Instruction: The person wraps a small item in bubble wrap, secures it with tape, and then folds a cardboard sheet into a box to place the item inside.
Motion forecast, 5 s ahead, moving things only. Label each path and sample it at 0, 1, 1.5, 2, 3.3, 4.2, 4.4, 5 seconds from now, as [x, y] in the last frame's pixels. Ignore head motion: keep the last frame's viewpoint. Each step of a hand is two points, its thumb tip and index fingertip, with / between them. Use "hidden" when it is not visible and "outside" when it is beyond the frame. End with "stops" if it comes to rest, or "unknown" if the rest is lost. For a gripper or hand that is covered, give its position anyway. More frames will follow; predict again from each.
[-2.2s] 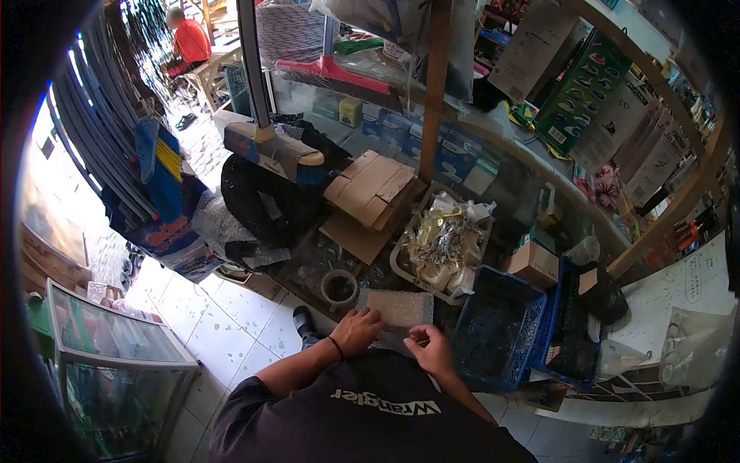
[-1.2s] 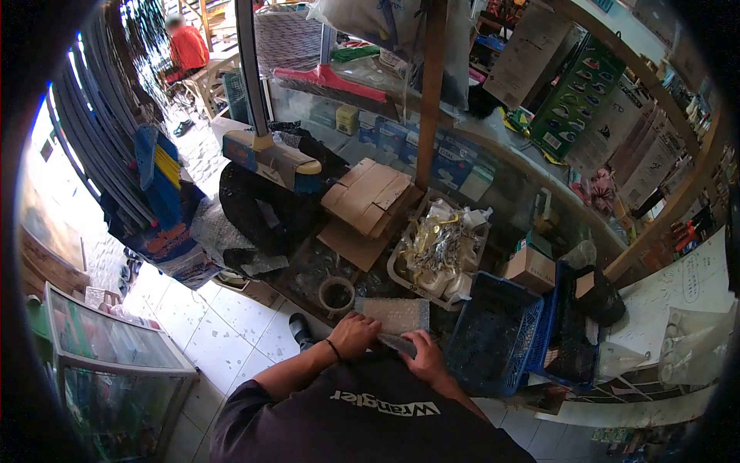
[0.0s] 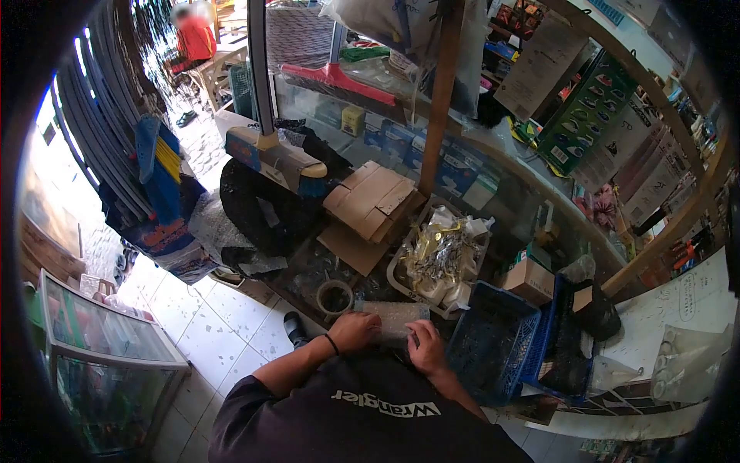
left hand: [378, 331]/[376, 327] [380, 329]/[379, 324] [385, 330]/[385, 319] [385, 326]/[385, 317] [377, 324]/[380, 310] stops
right hand: [411, 338]/[409, 325] [411, 338]/[413, 322] [412, 333]/[412, 318] [428, 320]/[434, 312] [393, 324]/[394, 319] [395, 324]/[399, 315] [395, 326]/[400, 315] [394, 318]/[406, 308]

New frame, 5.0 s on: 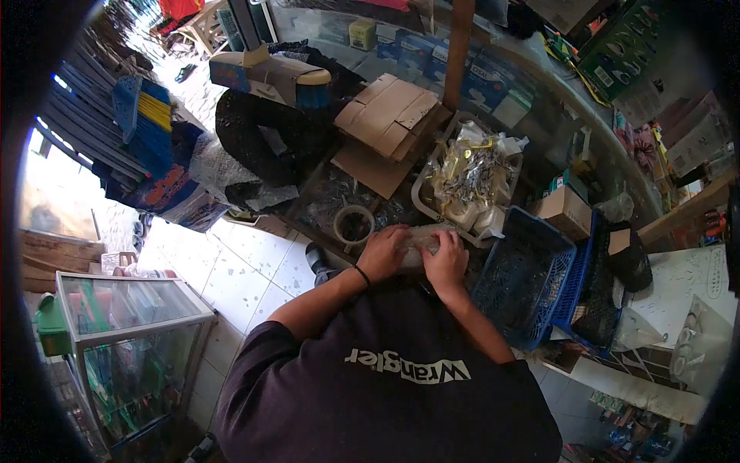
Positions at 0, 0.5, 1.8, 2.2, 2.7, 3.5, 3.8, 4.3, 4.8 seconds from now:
bubble-wrapped package: [419, 245] [418, 248] [438, 255] [439, 258] [429, 255] [435, 212] [455, 220] [598, 280] [628, 296]
left hand: [401, 253]/[407, 235] [403, 253]/[408, 235] [427, 253]/[428, 225] [428, 255]/[430, 227] [415, 250]/[422, 227] [422, 201]/[427, 191] [449, 218]/[453, 196] [597, 282]/[617, 252] [626, 301]/[642, 283]
right hand: [420, 247]/[434, 235] [429, 236]/[439, 233] [466, 304]/[465, 299] [461, 285]/[478, 262] [446, 272]/[468, 262] [454, 247]/[477, 244] [493, 284]/[506, 280] [554, 350]/[563, 348] [583, 347]/[588, 346]

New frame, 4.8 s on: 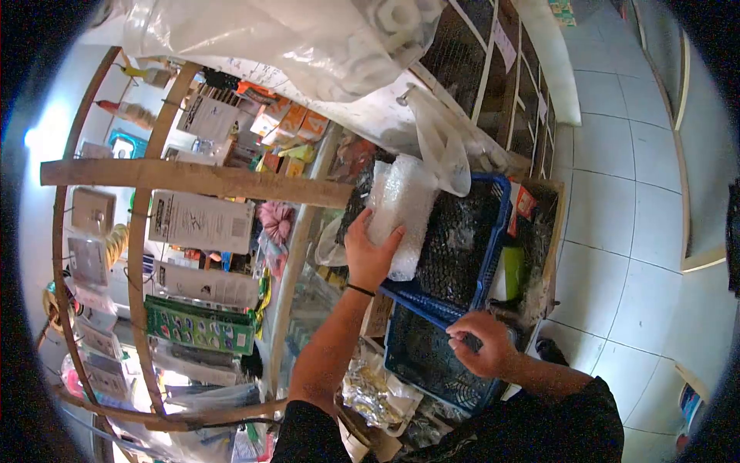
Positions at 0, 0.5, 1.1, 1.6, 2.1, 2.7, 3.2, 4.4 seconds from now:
left hand: [401, 231]/[370, 210] [375, 276]/[338, 251] [431, 459]/[430, 452] outside outside outside outside outside
right hand: [454, 344]/[453, 332] [447, 333]/[447, 327] [412, 455]/[413, 447] [460, 459]/[457, 451] [462, 455]/[457, 449] outside outside outside

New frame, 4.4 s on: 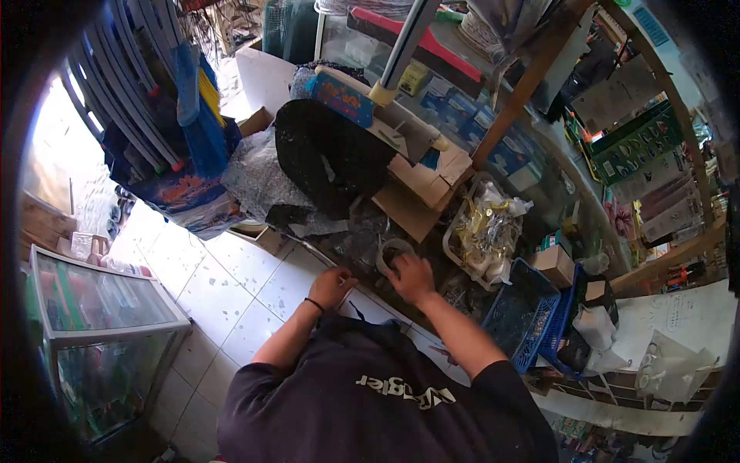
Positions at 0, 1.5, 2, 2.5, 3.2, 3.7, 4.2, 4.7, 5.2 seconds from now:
brown folding cardboard box: hidden [513, 223] [527, 256] [554, 277] [530, 317] [507, 316] [509, 313] [488, 304] [478, 298]
flattened cardboard piece: hidden [466, 240] [479, 258] [488, 207] [454, 179] stops
left hand: [356, 282]/[349, 278] [408, 255]/[406, 244] [463, 298]/[486, 282] [479, 231]/[489, 216] [502, 269]/[500, 261] [507, 292]/[501, 295] [495, 297]/[494, 301] [473, 290]/[476, 294] [467, 295]/[469, 300]
right hand: [391, 270]/[398, 264] [538, 258]/[537, 246] [536, 297]/[536, 287] [568, 302]/[568, 291] [537, 346]/[537, 328] [522, 346]/[528, 346] [510, 329]/[524, 319] [476, 322]/[493, 312] [482, 318]/[487, 318]

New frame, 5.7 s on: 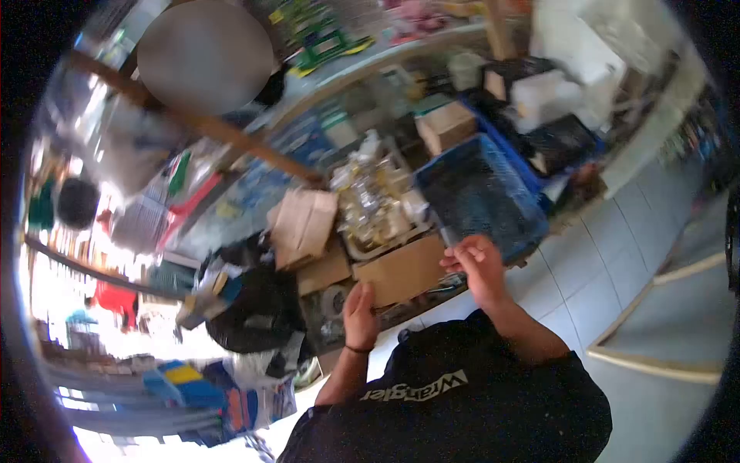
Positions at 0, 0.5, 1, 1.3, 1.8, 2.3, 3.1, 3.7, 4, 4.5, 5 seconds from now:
brown folding cardboard box: [401, 272] [450, 230] [464, 219] [469, 210] [477, 213] [488, 215] [478, 225] [413, 299] [401, 264] stops
crumpled wad of tape: hidden [583, 220] [557, 227] [559, 224] [561, 223] hidden hidden hidden hidden hidden hidden
left hand: [367, 285]/[378, 283] [424, 237]/[416, 230] [436, 217]/[431, 213] [443, 211]/[438, 208] [460, 218]/[444, 215] [469, 217]/[462, 215] [453, 227]/[448, 224] [363, 318]/[384, 301] [374, 300]/[387, 284] [386, 306]/[383, 279] [391, 318]/[392, 289]
right hand: [458, 247]/[458, 247] [599, 232]/[601, 230] [563, 240]/[566, 230] [565, 235]/[567, 228] [564, 232]/[572, 221] [562, 217]/[567, 212] [597, 211]/[596, 211] [433, 295]/[427, 284] [449, 302]/[439, 283] [441, 289]/[432, 252] [439, 270]/[433, 254]

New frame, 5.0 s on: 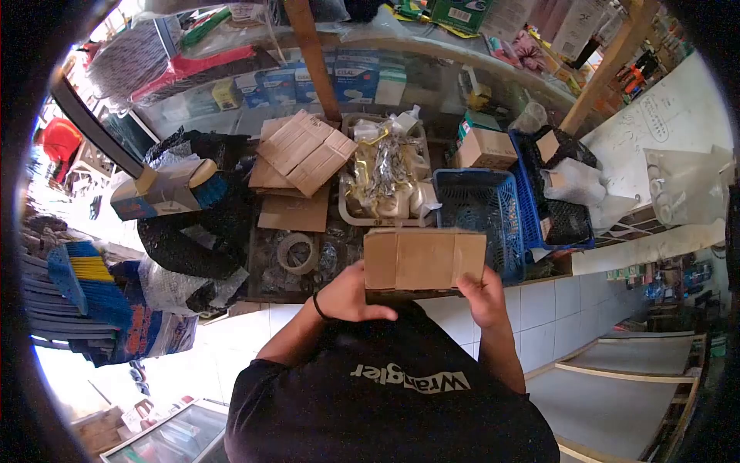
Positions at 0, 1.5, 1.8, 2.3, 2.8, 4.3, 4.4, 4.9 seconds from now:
brown folding cardboard box: [423, 262] [402, 274] [394, 277] [411, 288] [413, 282] [345, 289] [345, 290] [352, 288]
left hand: [393, 307]/[404, 277] [361, 268]/[377, 266] [360, 284]/[358, 269] [376, 288]/[381, 277] [377, 276]/[386, 270] [359, 291]/[368, 290] [357, 291]/[367, 291] [367, 290]/[373, 294]
right hand: [460, 280]/[455, 261] [483, 286]/[489, 278] [525, 289]/[526, 290] [519, 283]/[519, 287] [486, 296]/[475, 299] [385, 300]/[378, 283] [385, 299]/[379, 283] [391, 294]/[388, 285]

